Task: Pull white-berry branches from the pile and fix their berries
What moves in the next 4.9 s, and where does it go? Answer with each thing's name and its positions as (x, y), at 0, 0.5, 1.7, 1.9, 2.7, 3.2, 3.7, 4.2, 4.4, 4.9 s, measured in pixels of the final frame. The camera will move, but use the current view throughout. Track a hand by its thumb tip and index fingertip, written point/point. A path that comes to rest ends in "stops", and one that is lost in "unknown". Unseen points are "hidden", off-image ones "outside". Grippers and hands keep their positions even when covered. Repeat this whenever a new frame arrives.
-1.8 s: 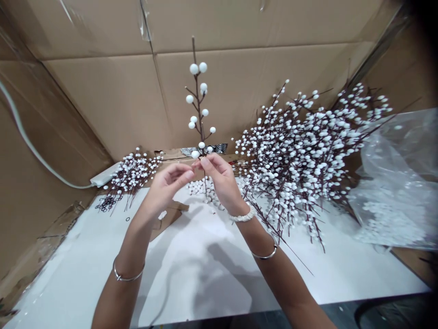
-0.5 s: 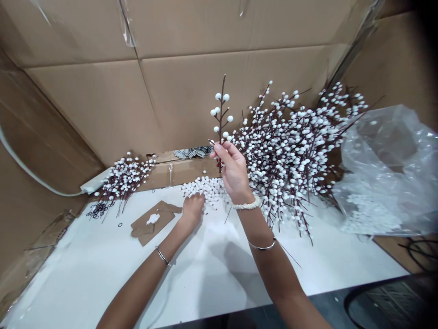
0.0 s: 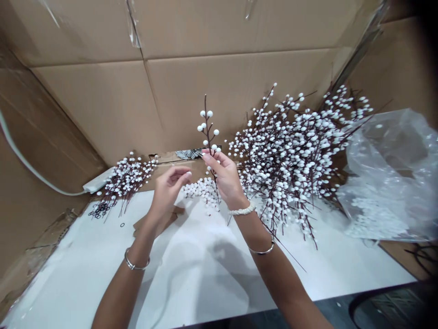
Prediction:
white-berry branch: (210, 149) (191, 162) (194, 161) (190, 161) (192, 163) (192, 163) (194, 163) (194, 163) (191, 163) (201, 163)
white foam berry: (190, 174) (174, 164) (179, 167) (177, 166) (176, 165) (178, 166) (179, 169) (179, 169) (177, 169) hidden
left hand: (191, 173)/(191, 170) (172, 165)/(171, 162) (178, 168)/(176, 164) (175, 167)/(174, 163) (174, 167)/(175, 163) (175, 168)/(176, 164) (178, 171)/(177, 165) (179, 171)/(178, 166) (177, 171)/(176, 166) (196, 199)/(203, 202)
right hand: (204, 156)/(204, 155) (185, 169)/(185, 170) (184, 169)/(186, 169) (183, 169)/(183, 170) (184, 170)/(185, 170) (184, 170)/(185, 170) (184, 170)/(183, 169) (184, 169)/(183, 167) (182, 170)/(180, 168) (194, 162)/(193, 161)

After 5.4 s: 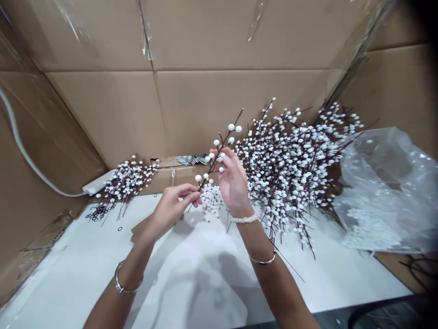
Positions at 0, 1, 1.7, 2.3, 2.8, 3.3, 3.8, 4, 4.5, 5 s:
white-berry branch: (213, 165) (233, 169) (197, 191) (190, 196) (191, 197) (191, 195) (193, 194) stops
left hand: (202, 193)/(202, 197) (207, 217)/(211, 218) (174, 173)/(173, 169) (172, 172)/(172, 171) (175, 174)/(174, 173) (175, 175)/(174, 174) stops
right hand: (224, 157)/(222, 149) (234, 152)/(233, 156) (190, 176)/(191, 180) (183, 182)/(185, 187) (184, 182)/(183, 186) (183, 184)/(182, 184) (186, 183)/(186, 183) stops

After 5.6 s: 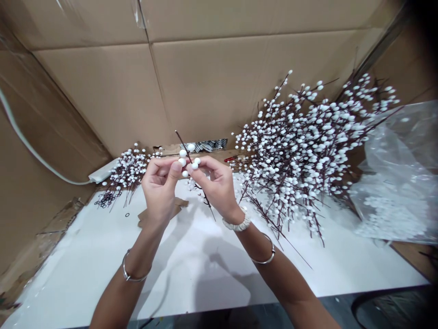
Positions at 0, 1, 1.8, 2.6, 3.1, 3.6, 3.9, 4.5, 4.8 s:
white-berry branch: (197, 178) (205, 178) (229, 177) (212, 193) (206, 205) (208, 205) (212, 206) (213, 204) (207, 201)
left hand: (180, 161)/(177, 163) (210, 182)/(208, 187) (210, 199)/(212, 197) (186, 164)/(182, 153) (186, 165)/(182, 156) (189, 167)/(184, 158) (190, 170)/(185, 162) (188, 174)/(185, 165) (187, 173)/(183, 165)
right hand: (188, 168)/(187, 168) (213, 148)/(208, 144) (229, 144)/(227, 148) (201, 158)/(201, 172) (190, 173)/(193, 184) (191, 172)/(195, 184) (193, 171)/(197, 184) (193, 172)/(196, 186) (192, 171)/(193, 185)

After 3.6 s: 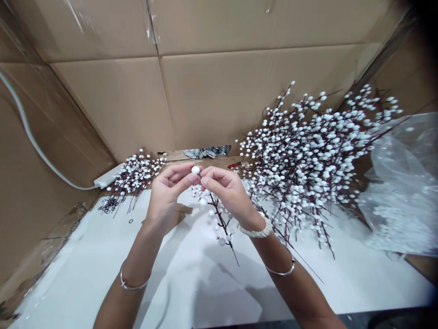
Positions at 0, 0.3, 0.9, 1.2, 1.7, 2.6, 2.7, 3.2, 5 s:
white-berry branch: (218, 214) (222, 215) (223, 212) (217, 209) (212, 203) (148, 157) (127, 152) hidden hidden
white foam berry: (196, 170) (196, 172) (196, 175) (193, 175) (205, 161) (153, 124) (135, 123) hidden (123, 145)
left hand: (198, 175)/(193, 166) (199, 178)/(194, 169) (197, 182)/(194, 173) (196, 181)/(193, 173) (197, 184)/(194, 156) (158, 165)/(150, 165) (140, 159)/(128, 158) unknown
right hand: (201, 180)/(204, 192) (203, 179)/(206, 192) (203, 180)/(206, 194) (202, 180)/(202, 193) (209, 170)/(204, 181) (231, 153)/(231, 142) (231, 154)/(232, 141) (239, 152)/(239, 142) (302, 153)/(293, 151)

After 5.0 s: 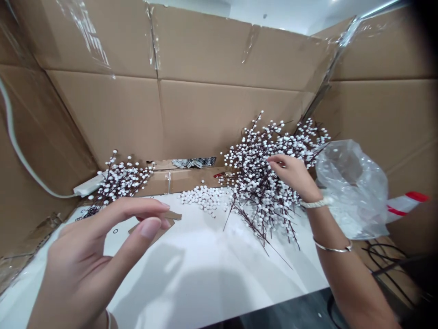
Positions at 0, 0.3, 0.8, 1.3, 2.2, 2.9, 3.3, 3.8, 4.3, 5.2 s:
white-berry branch: hidden hidden (243, 153) (253, 138) (241, 158) (242, 165) (181, 135) (124, 117) (135, 121) (145, 122)
left hand: (154, 222)/(164, 213) (173, 224)/(179, 220) (164, 221)/(171, 218) (164, 222)/(171, 218) (231, 177)/(234, 176) (225, 189)/(226, 189) (174, 173)/(173, 173) (139, 156)/(141, 159) (145, 157)/(146, 160) (150, 158)/(150, 161)
right hand: (272, 163)/(266, 162) (239, 157)/(245, 145) (241, 151)/(238, 153) (249, 133)/(246, 137) (238, 149)/(235, 154) (246, 154)/(238, 158) (212, 158)/(209, 154) (177, 218)/(177, 215) (176, 215)/(177, 211) (176, 214)/(173, 210)

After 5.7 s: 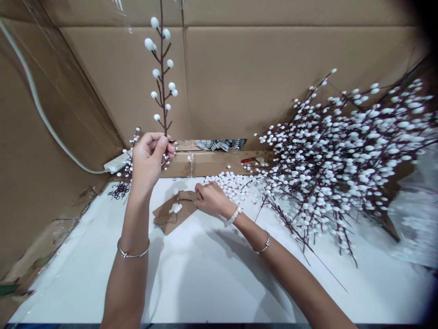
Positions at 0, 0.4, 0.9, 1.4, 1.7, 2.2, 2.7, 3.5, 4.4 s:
white-berry branch: (163, 84) (137, 86) (195, 94) (205, 96) (205, 96) (204, 96) (206, 98) (224, 123) (223, 123)
small cardboard strip: (189, 196) (196, 175) (230, 134) (229, 138) (229, 138) (229, 139) (243, 132) (255, 127) (258, 126)
left hand: (169, 137)/(170, 140) (162, 136)/(159, 137) (201, 147)/(198, 154) (209, 151)/(204, 157) (208, 151)/(203, 157) (207, 151)/(204, 157) (207, 152)/(202, 156) (211, 160)/(208, 166) (210, 159)/(207, 165)
right hand: (198, 198)/(198, 194) (202, 184)/(204, 179) (230, 155)/(234, 144) (230, 156)/(234, 145) (231, 156)/(235, 146) (231, 157)/(233, 147) (241, 151)/(246, 140) (251, 147)/(255, 136) (253, 145)/(259, 135)

